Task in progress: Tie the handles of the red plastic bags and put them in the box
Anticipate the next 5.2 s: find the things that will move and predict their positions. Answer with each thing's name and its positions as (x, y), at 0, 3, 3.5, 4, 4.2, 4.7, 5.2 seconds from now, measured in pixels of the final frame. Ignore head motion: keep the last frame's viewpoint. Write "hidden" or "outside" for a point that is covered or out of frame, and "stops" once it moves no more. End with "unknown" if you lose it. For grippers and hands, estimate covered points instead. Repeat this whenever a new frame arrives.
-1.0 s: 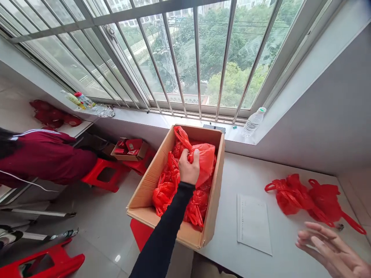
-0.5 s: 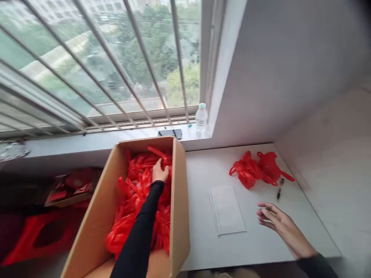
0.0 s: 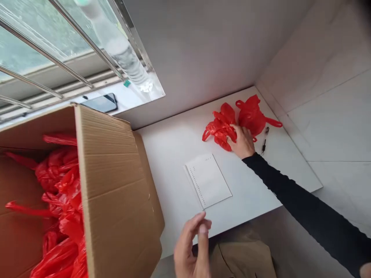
small red plastic bag: (222, 127) (223, 157) (223, 157) (223, 157) (223, 158) (233, 152) (233, 152)
large red plastic bag with long handles: hidden (234, 181) (234, 181) (234, 181) (234, 181) (226, 191) (226, 200)

